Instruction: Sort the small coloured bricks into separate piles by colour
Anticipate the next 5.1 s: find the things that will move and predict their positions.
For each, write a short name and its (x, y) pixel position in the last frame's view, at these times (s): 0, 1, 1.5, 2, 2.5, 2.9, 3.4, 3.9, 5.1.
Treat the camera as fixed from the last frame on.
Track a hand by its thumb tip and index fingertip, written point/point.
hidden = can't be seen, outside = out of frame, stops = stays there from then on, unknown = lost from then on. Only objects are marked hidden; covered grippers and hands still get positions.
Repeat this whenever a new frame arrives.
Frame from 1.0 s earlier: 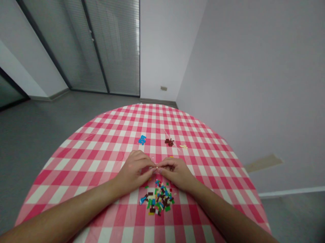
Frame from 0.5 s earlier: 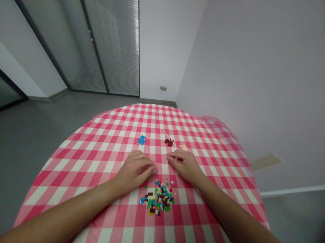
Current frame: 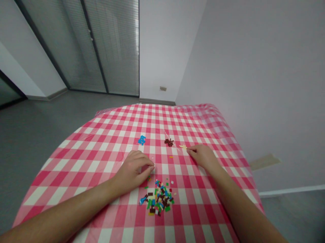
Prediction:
small pale grey brick: (172, 182) (172, 182) (171, 181) (171, 180) (165, 170) (158, 169) (158, 169) (158, 167) (158, 165)
right hand: (188, 149)/(188, 155) (184, 152)/(181, 154) (171, 180)/(168, 183) (173, 180)/(169, 183) (167, 172)/(163, 173) (158, 171)/(161, 168) (158, 172)/(159, 170) (158, 170)/(157, 168) (159, 166)/(157, 167)

